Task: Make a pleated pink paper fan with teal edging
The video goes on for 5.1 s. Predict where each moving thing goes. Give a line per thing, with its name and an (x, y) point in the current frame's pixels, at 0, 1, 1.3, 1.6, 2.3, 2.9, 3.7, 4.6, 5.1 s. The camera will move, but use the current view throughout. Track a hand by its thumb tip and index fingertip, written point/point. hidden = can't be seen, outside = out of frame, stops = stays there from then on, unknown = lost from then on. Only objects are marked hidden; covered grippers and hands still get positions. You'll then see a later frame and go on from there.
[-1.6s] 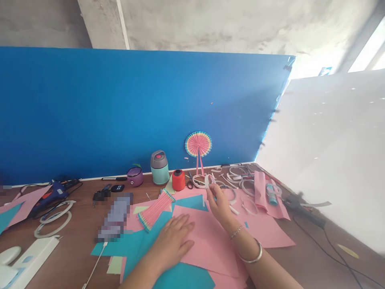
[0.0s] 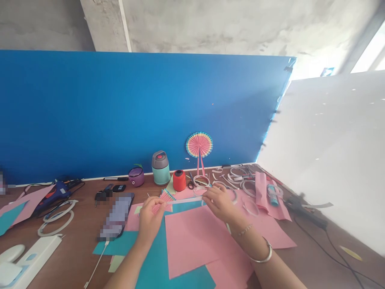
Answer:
white double-sided tape strip: (185, 201) (192, 197) (187, 206) (191, 204) (190, 206) (190, 207) (195, 197) (184, 204) (189, 205)
left hand: (166, 204)/(165, 208) (172, 206)/(169, 211) (165, 208)/(163, 214) (175, 211)/(173, 215) (167, 211)/(165, 216) (168, 211)/(165, 217) (171, 209)/(174, 213) (156, 202)/(158, 202) (167, 207)/(166, 211)
right hand: (204, 197)/(204, 203) (216, 189)/(212, 192) (215, 198)/(214, 206) (221, 193)/(215, 193) (216, 198)/(213, 203) (217, 199)/(213, 203) (221, 185)/(217, 186) (198, 227)/(191, 209) (209, 200)/(210, 203)

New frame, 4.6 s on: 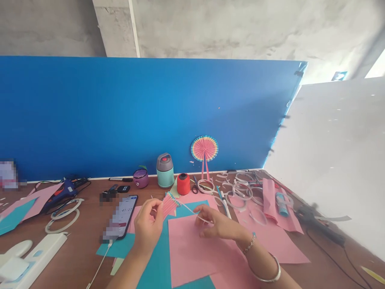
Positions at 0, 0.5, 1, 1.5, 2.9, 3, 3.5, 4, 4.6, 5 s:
white double-sided tape strip: (188, 209) (193, 210) (191, 210) (191, 213) (191, 218) stops
left hand: (160, 205)/(162, 205) (171, 211)/(169, 215) (170, 213)/(167, 216) (168, 216)/(164, 209) (165, 224)/(170, 216) stops
right hand: (202, 234)/(195, 214) (214, 206)/(215, 209) (215, 205)/(213, 208) (216, 208)/(211, 199) (216, 209)/(210, 204) stops

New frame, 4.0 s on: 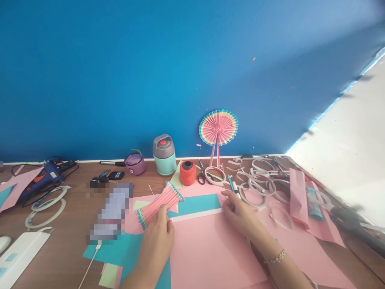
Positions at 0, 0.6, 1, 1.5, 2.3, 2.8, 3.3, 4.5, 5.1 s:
left hand: (165, 223)/(170, 210) (165, 222)/(170, 210) (165, 222)/(170, 211) (166, 222)/(171, 211) (166, 223)/(171, 211) (166, 223)/(172, 210) (166, 222)/(171, 210) (167, 223)/(173, 219) (167, 231)/(175, 227)
right hand: (226, 207)/(221, 195) (227, 206)/(221, 194) (228, 208)/(222, 195) (229, 208)/(222, 194) (229, 209)/(221, 194) (229, 208)/(222, 194) (228, 208)/(221, 194) (229, 210)/(223, 196) (238, 205)/(230, 198)

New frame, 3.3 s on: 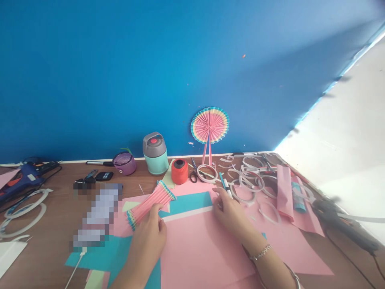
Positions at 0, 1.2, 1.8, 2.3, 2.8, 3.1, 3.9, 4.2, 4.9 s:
pink paper sheet: (197, 249) (197, 249) (197, 249) (196, 248) (196, 248) (200, 249) (195, 253) (200, 247) (217, 251)
white double-sided tape strip: (188, 213) (189, 213) (191, 212) (190, 211) (190, 211) (192, 211) (191, 214) (194, 207) (209, 208)
left hand: (157, 222)/(163, 209) (158, 223)/(165, 219) (158, 232)/(166, 227) (164, 224)/(164, 208) (168, 215)/(168, 219) (168, 217)/(172, 219) (165, 214)/(165, 222) (164, 211)/(163, 220) (181, 226)/(180, 226)
right hand: (219, 205)/(213, 191) (221, 207)/(214, 194) (229, 201)/(221, 195) (217, 212)/(216, 205) (215, 211)/(217, 214) (218, 206)/(217, 210) (219, 209)/(220, 216) (227, 199)/(227, 206) (187, 222)/(182, 228)

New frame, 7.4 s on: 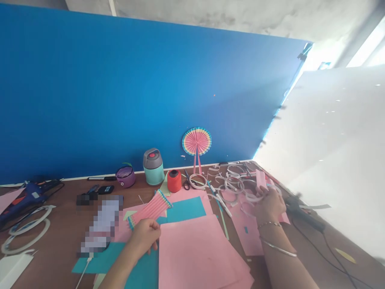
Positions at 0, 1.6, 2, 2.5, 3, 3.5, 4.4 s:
narrow teal paper strip: (221, 212) (213, 191) (202, 205) (186, 224) (182, 214) (180, 216) (178, 221)
left hand: (159, 233)/(159, 235) (177, 240)/(185, 242) (176, 226)/(179, 226) (182, 229)/(184, 232) (178, 228)/(174, 239) (167, 220)/(169, 227) (162, 228)/(161, 231)

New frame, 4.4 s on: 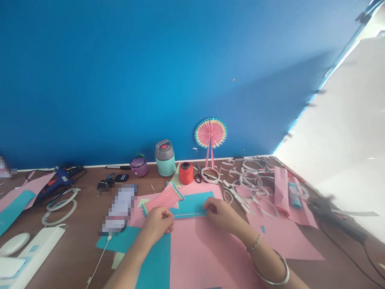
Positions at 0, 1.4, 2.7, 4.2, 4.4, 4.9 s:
left hand: (174, 218)/(173, 221) (170, 220)/(171, 224) (168, 223)/(170, 225) (166, 221)/(169, 219) (164, 219)/(168, 217) (191, 240)/(192, 222)

